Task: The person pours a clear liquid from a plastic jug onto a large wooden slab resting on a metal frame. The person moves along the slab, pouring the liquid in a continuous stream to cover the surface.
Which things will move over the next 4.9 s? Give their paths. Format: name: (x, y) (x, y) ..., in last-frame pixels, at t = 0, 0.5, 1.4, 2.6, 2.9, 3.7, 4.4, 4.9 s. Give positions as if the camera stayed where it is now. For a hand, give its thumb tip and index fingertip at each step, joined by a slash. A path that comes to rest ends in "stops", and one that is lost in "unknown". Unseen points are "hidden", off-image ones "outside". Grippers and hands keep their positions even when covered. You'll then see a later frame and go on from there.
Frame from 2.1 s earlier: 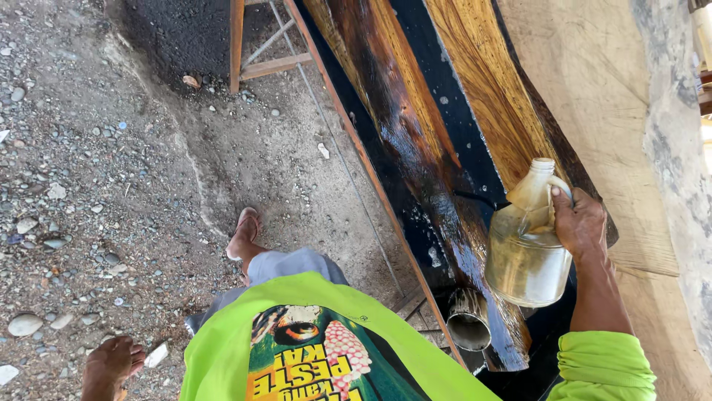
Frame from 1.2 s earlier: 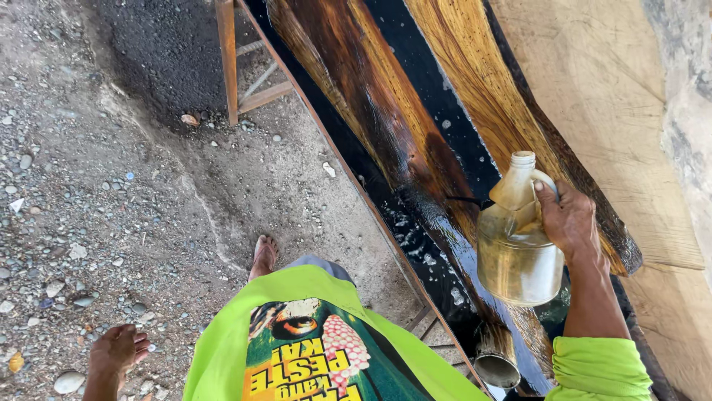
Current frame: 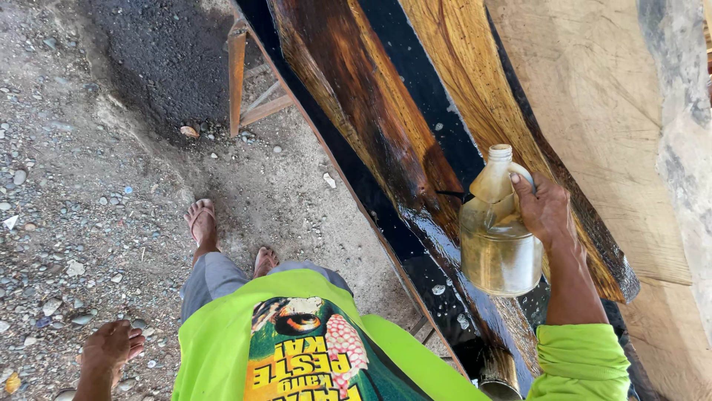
translucent plastic jug: (501, 229) (491, 224) (477, 193) (456, 153) (448, 141) (429, 130) (414, 110) (392, 92)
left hand: (125, 326)/(129, 324) (109, 320)/(115, 317) (108, 328)/(114, 325) (82, 299)/(87, 299) (65, 277)/(75, 281) (57, 241)/(66, 243) (58, 189)/(68, 195) (52, 146)/(60, 155)
right hand: (514, 178)/(524, 192) (505, 172)/(515, 188) (486, 137)/(496, 152) (463, 90)/(476, 112) (455, 78)/(470, 96) (435, 72)/(447, 92) (416, 47)/(429, 73) (392, 24)/(404, 47)

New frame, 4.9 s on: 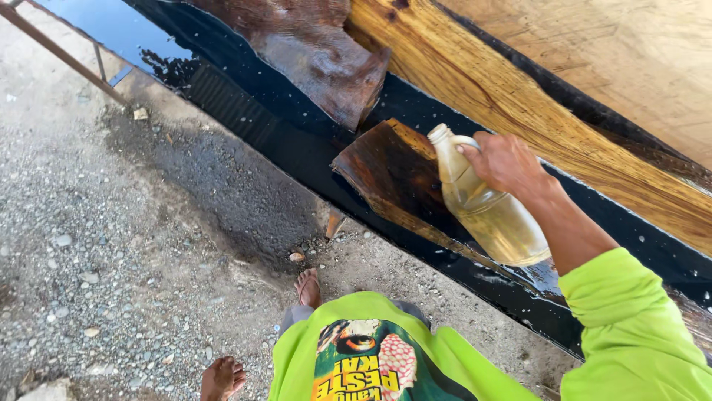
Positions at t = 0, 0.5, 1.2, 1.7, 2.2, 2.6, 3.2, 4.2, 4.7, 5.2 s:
translucent plastic jug: (487, 202) (471, 186) (453, 157) (455, 141) (452, 132) stops
left hand: (235, 347)/(240, 348) (230, 356)/(234, 356) (231, 369)/(237, 367) (242, 377)/(246, 373) stops
right hand: (459, 148)/(476, 153) (437, 135)/(457, 141) (421, 104)/(441, 106) (418, 88)/(441, 91) (414, 77)/(439, 80) stops

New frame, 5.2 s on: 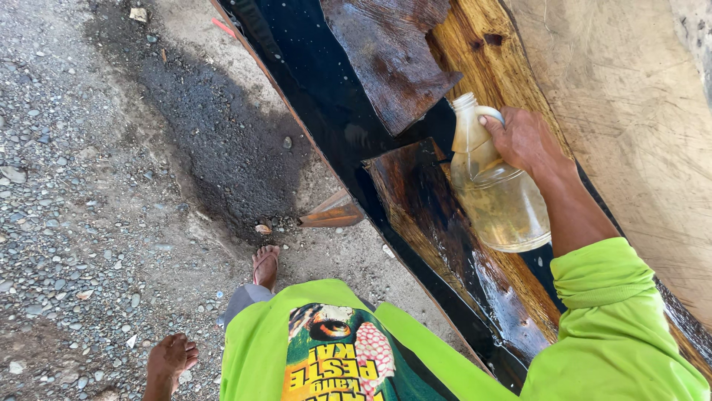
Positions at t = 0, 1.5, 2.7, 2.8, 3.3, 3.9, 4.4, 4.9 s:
translucent plastic jug: (497, 179) (492, 173) (492, 170) (488, 169) (463, 177) (449, 178) (452, 193) (462, 234)
left hand: (186, 336)/(188, 331) (187, 335)/(191, 330) (185, 333)/(189, 326) (185, 332)/(189, 327) (187, 333)/(191, 329) (190, 334)/(193, 330) (186, 331)/(190, 328) (189, 319)/(193, 315)
right hand: (484, 120)/(500, 128) (476, 111)/(491, 121) (477, 109)/(494, 118) (472, 107)/(488, 116) (442, 120)/(463, 134) (420, 122)/(443, 130) (428, 140)/(450, 152) (435, 180)/(455, 187)

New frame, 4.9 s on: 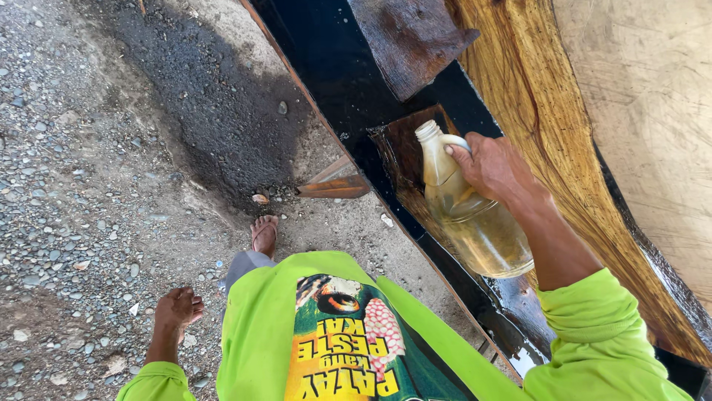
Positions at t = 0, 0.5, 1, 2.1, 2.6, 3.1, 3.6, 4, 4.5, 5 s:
translucent plastic jug: (473, 206) (473, 196) (475, 191) (355, 23) (340, 44) (330, 45) (320, 40) outside (419, 45) (501, 106)
left hand: (192, 289)/(195, 285) (187, 284)/(191, 281) (179, 275)/(185, 274) (73, 161)/(85, 165) (18, 131)/(31, 144) (21, 121)/(28, 139) (21, 116)/(31, 132) (13, 96)/(20, 110) (34, 84)/(37, 99) (54, 104)/(53, 118)
right hand: (448, 149)/(467, 156) (447, 138)/(464, 149) (452, 128)/(469, 137) outside outside/(329, 5) outside/(310, 5) outside/(302, 1) outside (480, 10)/(483, 37) (576, 43)/(560, 84)

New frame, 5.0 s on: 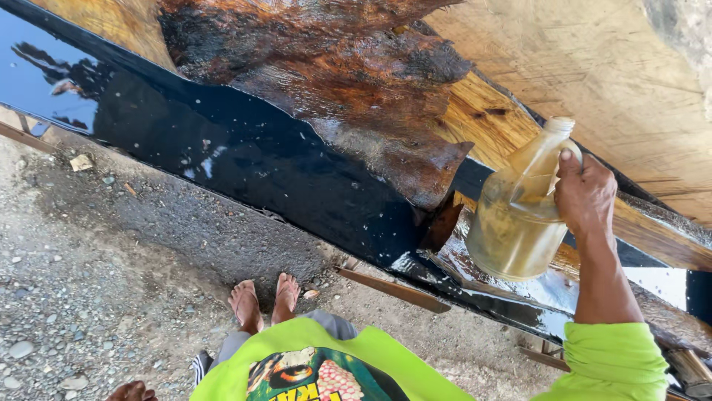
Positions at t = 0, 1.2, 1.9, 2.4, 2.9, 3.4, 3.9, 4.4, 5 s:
translucent plastic jug: (523, 207) (535, 140) (529, 126) (520, 108) (525, 105) (553, 131) (576, 153) (570, 143) (544, 112)
left hand: (147, 355)/(144, 361) (152, 370)/(169, 375) (150, 378)/(159, 378) (160, 373)/(170, 371) (151, 377)/(161, 376) (142, 373)/(153, 372) (149, 367)/(157, 367) (149, 374)/(156, 373) (151, 383)/(161, 381)
right hand: (564, 150)/(562, 176) (574, 52)/(575, 88) (567, 36)/(568, 68) (555, 11)/(558, 41) (560, 8)/(563, 40) (590, 43)/(597, 71) (613, 70)/(636, 98) (602, 58)/(612, 90) (575, 18)/(582, 46)

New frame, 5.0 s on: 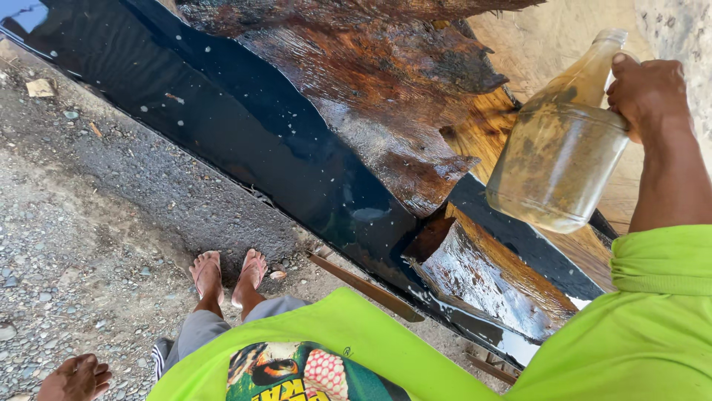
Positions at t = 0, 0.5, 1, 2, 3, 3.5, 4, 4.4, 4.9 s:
translucent plastic jug: (560, 145) (540, 165) (487, 242) (506, 174) (493, 176) (455, 178) (359, 206) (340, 192) (326, 176)
left hand: (93, 351)/(105, 349) (90, 331)/(102, 334) (35, 281)/(39, 287) (7, 316)/(25, 318) (7, 324)/(25, 327) outside/(14, 321) outside outside outside
right hand: (615, 57)/(614, 87) (609, 82)/(600, 117) (528, 164)/(528, 194) (575, 83)/(569, 126) (512, 72)/(526, 109) (506, 105)/(502, 139) (349, 171)/(367, 176) (296, 152)/(317, 155) (276, 138)/(300, 142)

